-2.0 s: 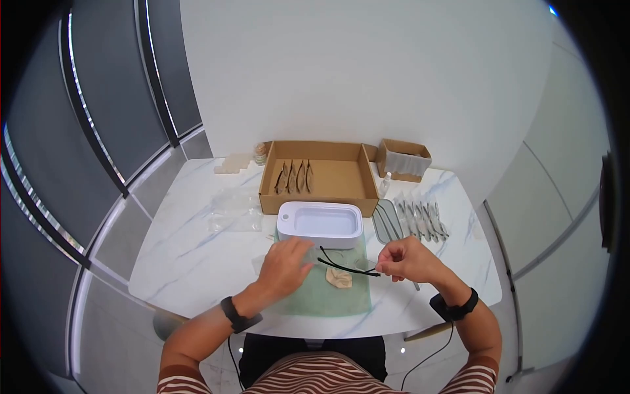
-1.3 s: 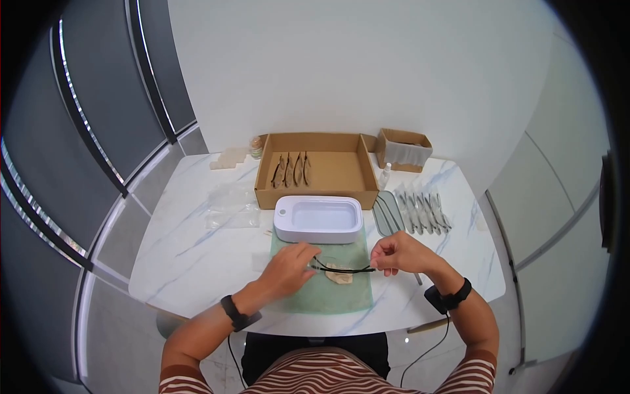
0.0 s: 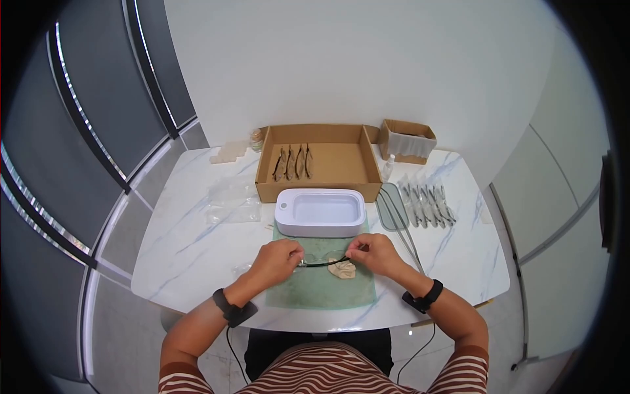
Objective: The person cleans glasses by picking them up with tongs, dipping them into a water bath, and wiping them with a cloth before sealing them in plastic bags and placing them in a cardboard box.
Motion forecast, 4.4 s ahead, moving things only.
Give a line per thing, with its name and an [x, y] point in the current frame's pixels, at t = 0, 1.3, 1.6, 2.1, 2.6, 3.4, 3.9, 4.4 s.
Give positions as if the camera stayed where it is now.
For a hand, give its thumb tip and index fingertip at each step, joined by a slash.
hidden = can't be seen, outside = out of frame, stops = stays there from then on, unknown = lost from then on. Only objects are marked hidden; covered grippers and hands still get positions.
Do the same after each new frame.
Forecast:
black-framed glasses: [323, 264] [313, 246] [324, 248] [318, 261] [344, 251] [417, 290] [437, 256] [426, 249]
clear plastic bag: [264, 269] [310, 241] [318, 244] [314, 257] [348, 247] [421, 286] [440, 256] [428, 249]
left hand: [301, 255]/[299, 255] [308, 210]/[318, 207] [322, 223]/[327, 218] [319, 230]/[322, 231] [345, 271]/[343, 255] [411, 277]/[415, 274] [406, 258]/[415, 254] [405, 264]/[407, 263]
right hand: [347, 255]/[351, 253] [332, 226]/[335, 212] [335, 224]/[337, 217] [335, 233]/[342, 231] [373, 243]/[371, 242] [424, 294]/[426, 284] [449, 273]/[454, 269] [430, 266]/[435, 257]

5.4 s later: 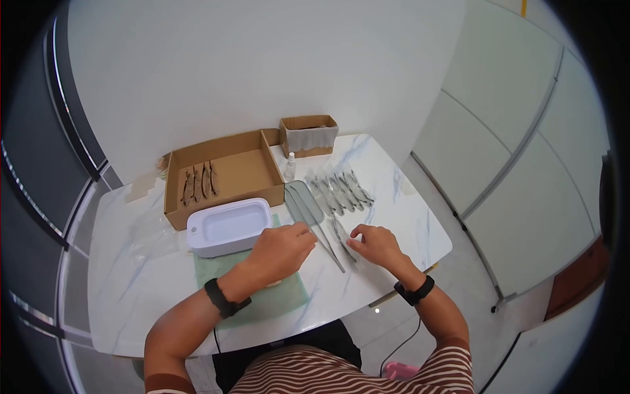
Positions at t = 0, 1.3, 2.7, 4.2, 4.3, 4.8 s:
clear plastic bag: hidden [150, 231] [220, 199] [216, 204] [217, 204] [206, 198]
left hand: [310, 247]/[310, 244] [151, 239]/[147, 230] [226, 209]/[219, 176] [224, 216]/[215, 188] [222, 217]/[215, 187] [217, 211]/[202, 182]
right hand: [349, 241]/[356, 239] [177, 208]/[180, 206] [221, 204]/[225, 204] [214, 211]/[221, 214] [214, 215]/[227, 219] [210, 204]/[210, 206]

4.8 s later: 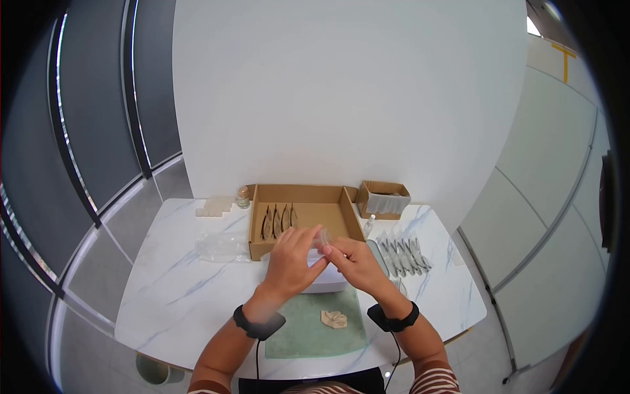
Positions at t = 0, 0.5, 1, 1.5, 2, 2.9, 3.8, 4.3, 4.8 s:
black-framed glasses: [293, 217] [293, 217] [293, 215] hidden hidden [340, 219] [363, 277] [360, 278] [337, 284]
clear plastic bag: [319, 241] [277, 220] [255, 210] [270, 215] [272, 216] [298, 236] [339, 268] [346, 278] [340, 276]
left hand: [325, 255]/[320, 227] [285, 225]/[274, 205] [264, 214]/[251, 196] [276, 221]/[265, 203] [277, 222]/[267, 205] [306, 243]/[300, 225] [343, 282]/[345, 261] [346, 274]/[346, 271] [332, 258]/[337, 255]
right hand: [325, 248]/[318, 249] [324, 221]/[327, 220] [294, 233]/[308, 233] [290, 229]/[305, 229] [309, 230]/[317, 232] [360, 223]/[367, 231] [385, 277]/[390, 280] [376, 268]/[384, 268] [369, 256]/[366, 245]

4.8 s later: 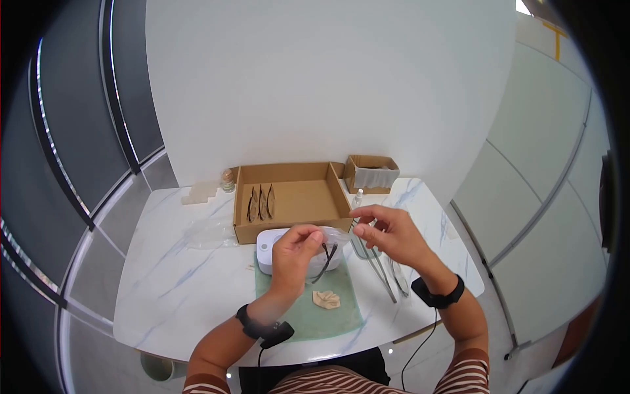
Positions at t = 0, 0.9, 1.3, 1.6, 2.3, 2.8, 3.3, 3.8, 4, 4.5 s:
black-framed glasses: [324, 263] [317, 260] [319, 257] [323, 250] [382, 291] [414, 296] [419, 272] [413, 273] stops
clear plastic bag: [326, 254] [315, 255] [317, 251] [321, 242] [384, 290] [415, 294] [422, 273] [415, 274] stops
left hand: [316, 235]/[321, 232] [312, 231]/[313, 229] [307, 228]/[309, 229] [316, 230]/[315, 221] [362, 295]/[367, 281] [396, 299]/[405, 285] [402, 292]/[408, 276] [402, 307]/[407, 294] [401, 304]/[406, 291] [397, 297]/[400, 284]
right hand: [354, 232]/[351, 220] [319, 232]/[319, 232] [328, 227]/[328, 229] [336, 221]/[335, 224] [401, 291]/[403, 276] [427, 299]/[428, 297] [430, 282]/[432, 284] [421, 282]/[424, 285] stops

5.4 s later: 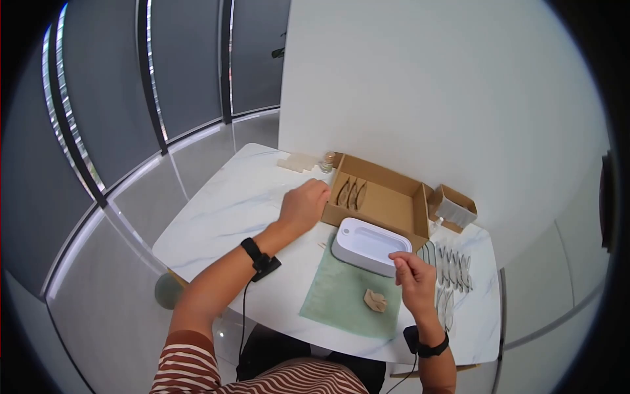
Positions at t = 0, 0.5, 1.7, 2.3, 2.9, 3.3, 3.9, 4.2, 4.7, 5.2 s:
black-framed glasses: [360, 196] [360, 196] [360, 196] [360, 196] [360, 196] [360, 196] [366, 200] [366, 200] [365, 197] [370, 205]
clear plastic bag: hidden [299, 199] [362, 231] [383, 227] [344, 173] [336, 163] [344, 166] stops
left hand: [326, 192]/[327, 192] [301, 202]/[299, 199] [356, 234]/[363, 222] [380, 237]/[389, 216] [355, 173]/[347, 167] [345, 163]/[337, 158] [355, 170]/[345, 160] stops
right hand: [396, 260]/[390, 259] [325, 255]/[321, 253] [373, 238]/[368, 239] [383, 235]/[381, 238] [389, 203]/[391, 204] [361, 205]/[373, 211] [373, 206]/[382, 213] [371, 207]/[381, 213] [363, 209]/[380, 214] [375, 205]/[376, 203]

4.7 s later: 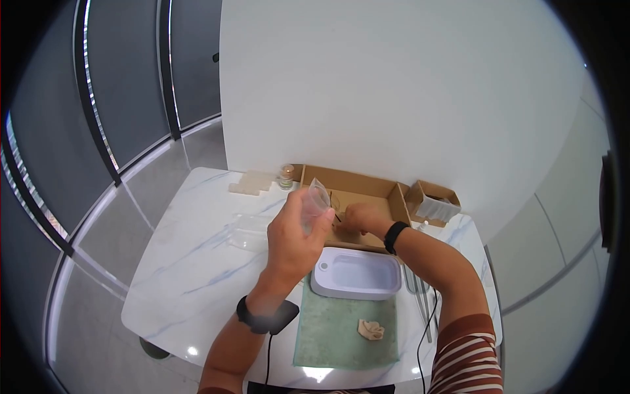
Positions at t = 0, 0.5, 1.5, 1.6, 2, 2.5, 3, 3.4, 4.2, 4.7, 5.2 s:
black-framed glasses: [337, 213] [343, 220] [396, 247] [411, 271] [419, 325] [399, 337] [395, 334] [400, 341] [411, 306] [393, 318] [389, 327]
clear plastic bag: [315, 203] [314, 202] [376, 263] [381, 283] [380, 314] [376, 329] [376, 328] [380, 331] [406, 308] [398, 311] [390, 322]
left hand: [330, 211]/[314, 195] [328, 211]/[314, 193] [390, 281]/[379, 251] [392, 300]/[384, 269] [380, 328]/[382, 301] [379, 341]/[380, 320] [376, 329]/[376, 318] [380, 325]/[378, 323] [404, 299]/[403, 293] [397, 297]/[396, 290] [396, 306]/[396, 299]
right hand: [337, 229]/[356, 229] [349, 220]/[350, 216] [418, 264]/[419, 261] [434, 290]/[434, 286] [441, 336]/[440, 334] [421, 342]/[418, 339] [417, 335]/[414, 332] [425, 337]/[424, 331] [427, 319]/[430, 302] [417, 310]/[418, 293] [406, 312]/[406, 306]

